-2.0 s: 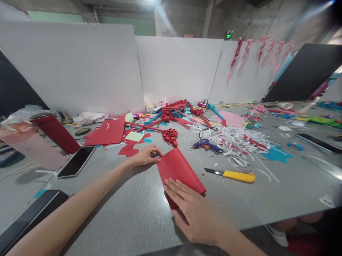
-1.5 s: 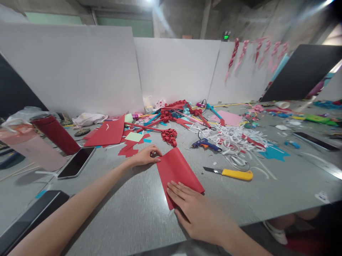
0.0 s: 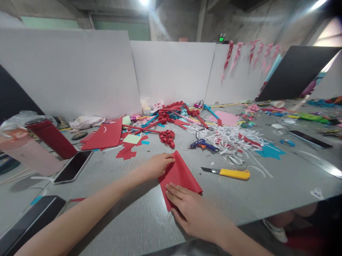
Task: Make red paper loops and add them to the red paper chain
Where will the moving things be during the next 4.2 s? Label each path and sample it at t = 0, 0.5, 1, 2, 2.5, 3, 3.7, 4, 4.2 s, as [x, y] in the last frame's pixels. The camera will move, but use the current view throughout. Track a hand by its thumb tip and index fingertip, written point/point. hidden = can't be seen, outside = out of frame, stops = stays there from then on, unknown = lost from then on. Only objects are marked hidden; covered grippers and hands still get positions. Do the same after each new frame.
folded red paper sheet: [178, 177] [177, 177] [177, 178] [177, 179] [176, 178] [177, 178] [178, 180] [181, 164] [192, 156]
left hand: [165, 166]/[176, 163] [174, 163]/[180, 155] [175, 164]/[182, 155] [179, 165]/[182, 155] [179, 165]/[182, 155] [179, 165]/[183, 155] [174, 158]/[180, 155] [161, 147]/[160, 140] [168, 146]/[172, 149]
right hand: [172, 210]/[164, 191] [172, 211]/[164, 191] [171, 212]/[164, 191] [180, 173]/[178, 159] [198, 198]/[191, 183] [197, 209]/[184, 195] [185, 178]/[186, 175] [192, 168]/[194, 158] [201, 160]/[203, 152]

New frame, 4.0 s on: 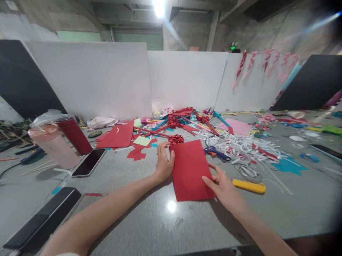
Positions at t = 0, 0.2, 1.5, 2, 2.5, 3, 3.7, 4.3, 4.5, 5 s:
folded red paper sheet: [191, 170] [203, 162] [202, 173] [201, 174] [200, 174] [200, 176] [200, 176] [201, 176] [202, 178] [198, 172]
left hand: [172, 151]/[170, 144] [179, 151]/[182, 154] [187, 158]/[187, 164] [186, 159]/[186, 164] [186, 158]/[186, 162] [186, 159]/[186, 164] [186, 158]/[185, 165] [185, 157]/[183, 166] [184, 156]/[186, 161] [180, 152]/[182, 156]
right hand: [203, 175]/[204, 165] [213, 168]/[214, 160] [206, 150]/[203, 151] [206, 151]/[203, 153] [206, 151]/[202, 153] [207, 151]/[205, 153] [208, 149]/[206, 152] [212, 146]/[208, 152] [210, 148]/[208, 155] [206, 152]/[203, 159]

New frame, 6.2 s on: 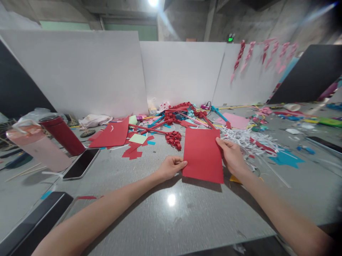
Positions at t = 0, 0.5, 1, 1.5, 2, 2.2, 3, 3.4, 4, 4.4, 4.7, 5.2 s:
folded red paper sheet: [203, 155] [197, 147] [197, 146] [197, 146] [195, 148] [196, 149] [195, 146] [191, 151] [192, 152] [195, 140] [195, 143] [199, 146]
left hand: [189, 162]/[186, 169] [186, 157]/[185, 162] [186, 158]/[186, 161] [185, 157]/[182, 164] [185, 157]/[184, 162] [185, 157]/[185, 162] [178, 150]/[183, 156] [194, 164]/[195, 166] [194, 164]/[189, 171] [195, 167]/[192, 172] [197, 171]/[194, 176] [173, 140]/[178, 146]
right hand: [216, 139]/[211, 141] [205, 151]/[203, 155] [204, 151]/[203, 155] [204, 151]/[203, 155] [205, 160]/[203, 162] [207, 162]/[204, 164] [203, 154]/[202, 158] unknown

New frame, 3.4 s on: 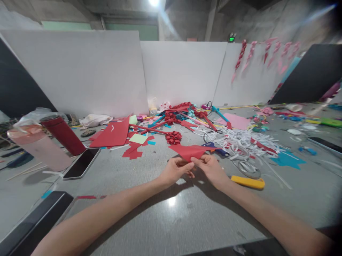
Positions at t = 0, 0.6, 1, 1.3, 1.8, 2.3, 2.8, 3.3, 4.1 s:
folded red paper sheet: [191, 151] [193, 153] [196, 141] [196, 143] [199, 147] [198, 176] [187, 173] [183, 177] [176, 173]
yellow utility knife: [239, 180] [239, 180] [239, 180] [239, 180] [239, 180] [239, 180] [239, 180] [238, 180] [225, 202]
left hand: [195, 165]/[195, 167] [195, 164]/[190, 171] [196, 168]/[193, 173] [197, 172]/[194, 176] [173, 140]/[179, 147] [177, 145]/[194, 153] [178, 151]/[179, 149] [193, 184]/[201, 174] [183, 168]/[186, 163]

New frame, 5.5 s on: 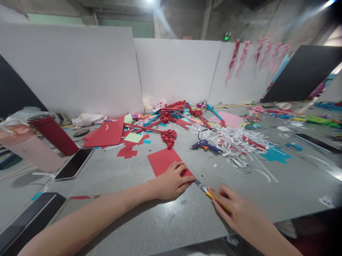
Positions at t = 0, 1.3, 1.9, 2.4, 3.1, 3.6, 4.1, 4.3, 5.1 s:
folded red paper sheet: [170, 171] [170, 171] [155, 169] [154, 169] [154, 169] stops
yellow utility knife: [212, 196] [219, 189] [215, 190] [208, 189] [189, 177] [185, 193] [198, 165] [197, 166] [194, 189]
left hand: [190, 185]/[198, 180] [190, 189]/[192, 175] [177, 182]/[178, 178] [175, 179]/[175, 179] [174, 180]/[177, 174] [173, 183]/[176, 172] [175, 180]/[177, 172] [175, 177]/[177, 173] [176, 177]/[176, 178]
right hand: [215, 202]/[206, 190] [223, 193]/[215, 183] [221, 198]/[211, 185] [215, 197]/[204, 185] [191, 185]/[188, 173] [189, 201]/[181, 182] [194, 172]/[197, 174] [195, 173]/[200, 176] [197, 193]/[196, 186]

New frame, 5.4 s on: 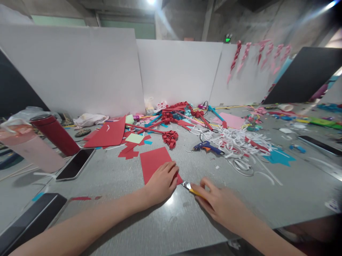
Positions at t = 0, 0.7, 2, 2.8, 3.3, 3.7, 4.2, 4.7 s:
folded red paper sheet: [160, 171] [161, 171] [160, 172] [161, 179] stops
left hand: [177, 178]/[179, 169] [177, 179]/[178, 165] [181, 183]/[176, 164] [178, 176]/[179, 168] [184, 186]/[178, 163] [183, 192]/[178, 163] stops
right hand: [199, 197]/[191, 189] [196, 191]/[189, 185] [196, 193]/[190, 188] [197, 201]/[191, 196] [198, 199]/[192, 196] [198, 199]/[192, 195] [198, 199]/[191, 193] [196, 196]/[191, 190]

